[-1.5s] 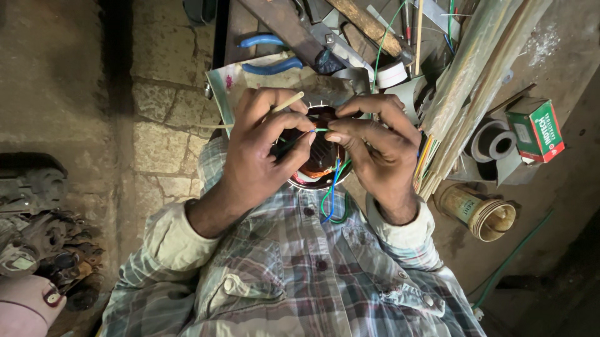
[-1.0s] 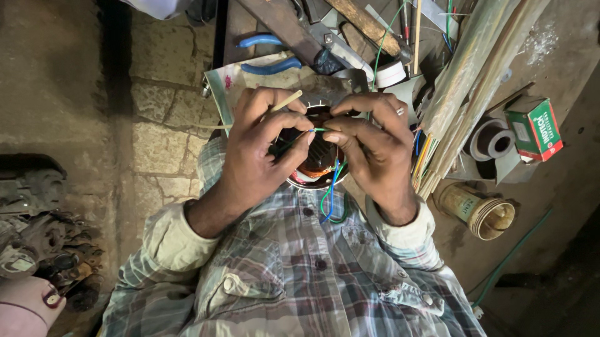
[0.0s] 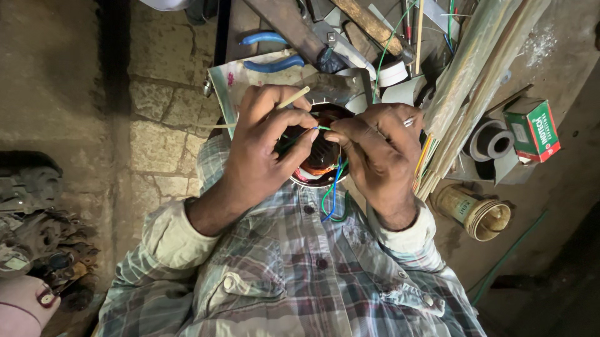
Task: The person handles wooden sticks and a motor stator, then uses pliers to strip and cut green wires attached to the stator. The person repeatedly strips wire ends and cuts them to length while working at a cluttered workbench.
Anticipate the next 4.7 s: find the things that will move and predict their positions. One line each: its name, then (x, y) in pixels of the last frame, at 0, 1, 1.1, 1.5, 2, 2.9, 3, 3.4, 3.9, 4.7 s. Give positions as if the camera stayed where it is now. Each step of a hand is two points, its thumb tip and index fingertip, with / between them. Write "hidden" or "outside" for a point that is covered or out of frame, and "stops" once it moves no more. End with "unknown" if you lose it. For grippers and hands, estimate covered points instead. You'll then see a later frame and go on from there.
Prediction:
thin pale stick: (280, 106) (278, 116) (279, 116) (279, 110) (282, 112) (285, 101) (286, 101) (299, 137) (288, 131) (285, 139)
long green wire: (382, 58) (383, 59) (384, 59) (384, 54) (380, 54) (399, 70) (406, 75) (429, 113) (396, 125) (393, 134)
left hand: (314, 135)/(308, 122) (313, 139)/(308, 129) (313, 140)/(308, 129) (313, 138)/(309, 125) (314, 138)/(308, 125) (317, 131)/(313, 122) (321, 134)/(318, 119) (328, 160)/(328, 150) (327, 160)/(324, 147) (316, 172)/(312, 156)
right hand: (328, 138)/(338, 123) (334, 133)/(336, 120) (333, 133)/(334, 119) (332, 135)/(332, 119) (330, 132)/(332, 121) (386, 127)/(394, 117) (394, 130)/(406, 119) (359, 173)/(374, 157) (374, 195)/(385, 186) (394, 198)/(406, 194)

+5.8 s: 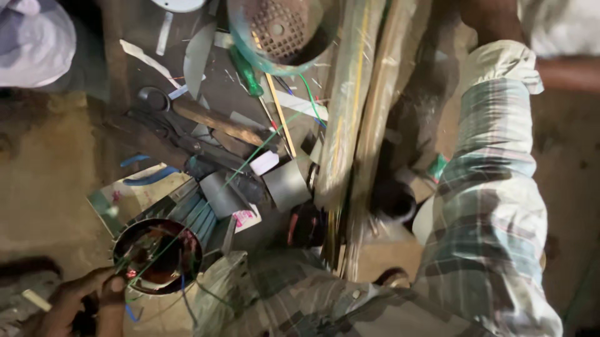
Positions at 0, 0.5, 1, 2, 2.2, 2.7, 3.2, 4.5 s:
thin pale stick: (37, 301) (57, 288) (79, 274) (101, 272) (116, 271) (124, 275) (123, 277) (73, 328)
long green wire: (246, 164) (238, 175) (178, 222) (181, 235) (187, 233) (190, 231) (192, 231) (190, 239)
large metal scissors: hidden hidden hidden (278, 284) (277, 282) (270, 282) (270, 285) (294, 232)
left hand: (118, 279)/(112, 271) (129, 286)/(120, 275) (121, 283)/(117, 274) (140, 298)/(132, 264) (145, 296)/(142, 264) (150, 295)/(144, 262) (147, 296)/(143, 263) (131, 333)/(128, 319)

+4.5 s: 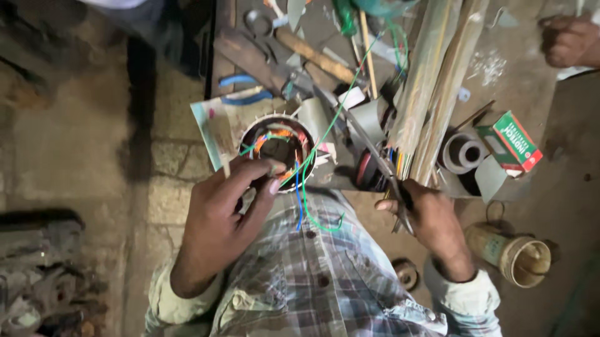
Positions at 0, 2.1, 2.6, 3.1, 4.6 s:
long green wire: (349, 89) outside outside outside (400, 37)
large metal scissors: (375, 154) hidden hidden hidden (319, 68)
right hand: (380, 207)/(401, 195) outside outside outside (350, 137)/(317, 131)

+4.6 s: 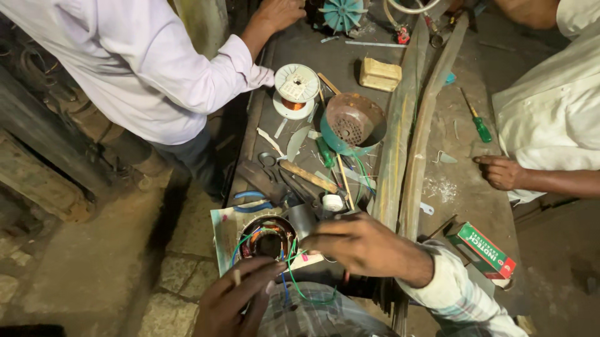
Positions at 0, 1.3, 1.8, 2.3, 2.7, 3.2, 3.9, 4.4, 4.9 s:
thin pale stick: (237, 278) (232, 258) (236, 261) (235, 260) (229, 260) (229, 263) (232, 265) (233, 266) (231, 260)
long green wire: (361, 183) (347, 167) (344, 171) (343, 169) (342, 170) (341, 171) (343, 172) stops
left hand: (267, 286)/(278, 264) (269, 263)/(263, 255) (271, 266)/(268, 254) (272, 265)/(267, 254) (270, 265)/(263, 253) (270, 266)/(263, 255) (272, 267)/(266, 256) (271, 268)/(267, 257) (268, 261)/(263, 251)
right hand: (335, 251)/(309, 245) (296, 262)/(288, 245) (285, 265)/(286, 250) (285, 263)/(288, 250) (284, 263)/(287, 250) (284, 265)/(288, 252) (286, 264)/(290, 253) (287, 265)/(291, 254) (287, 257)/(289, 244)

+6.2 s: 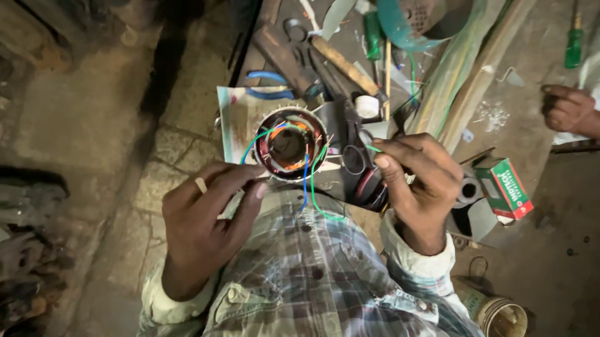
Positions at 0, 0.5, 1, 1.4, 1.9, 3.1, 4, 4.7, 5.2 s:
thin pale stick: (202, 185) (223, 169) (255, 154) (246, 153) (263, 155) (265, 178) (252, 175) stops
long green wire: (412, 122) (426, 141) (441, 110) (443, 99) (443, 99) (440, 101) (399, 113) (396, 110) (386, 89)
left hand: (261, 183)/(257, 166) (262, 183)/(260, 162) (303, 166)/(294, 153) (311, 175)/(287, 157) (303, 172)/(293, 164) (299, 194)/(300, 174) (308, 188)/(304, 171) (308, 190)/(305, 172) (307, 186)/(306, 166)
right hand: (376, 154)/(383, 141) (367, 162)/(374, 156) (364, 164)/(371, 157) (361, 157)/(367, 150) (358, 151)/(363, 143) (337, 168)/(338, 156) (332, 172)/(332, 162) stops

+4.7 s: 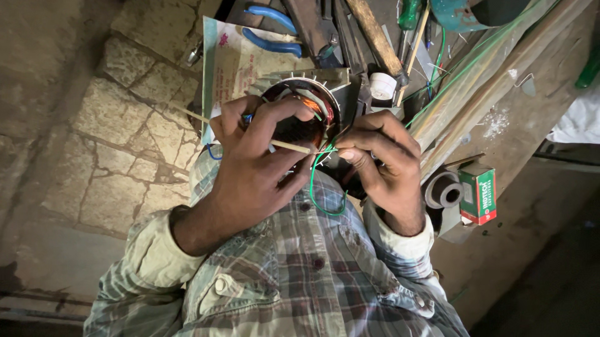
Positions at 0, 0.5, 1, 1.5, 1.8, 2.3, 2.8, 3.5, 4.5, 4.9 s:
thin pale stick: (248, 134) (249, 130) (246, 126) (245, 124) (245, 123) (243, 121) (241, 122) (239, 122) (280, 150) (279, 136)
long green wire: (431, 96) (429, 70) (421, 63) (423, 67) (408, 54) (405, 54) (402, 53) (398, 50) (432, 82) (386, 115)
left hand: (310, 162)/(313, 144) (310, 157)/(316, 137) (309, 156)/(314, 137) (309, 156)/(312, 137) (309, 155)/(311, 139) (310, 155)/(309, 141) (307, 152)/(310, 128) (308, 149)/(305, 136) (315, 160)/(322, 126) (314, 161)/(312, 153)
right hand: (338, 151)/(342, 140) (340, 148)/(344, 139) (336, 145)/(343, 136) (332, 150)/(332, 136) (331, 148)/(333, 135) (332, 151)/(330, 135) (334, 142)/(333, 125) (335, 140)/(328, 129) (345, 131)/(356, 123) (413, 162)/(415, 150)

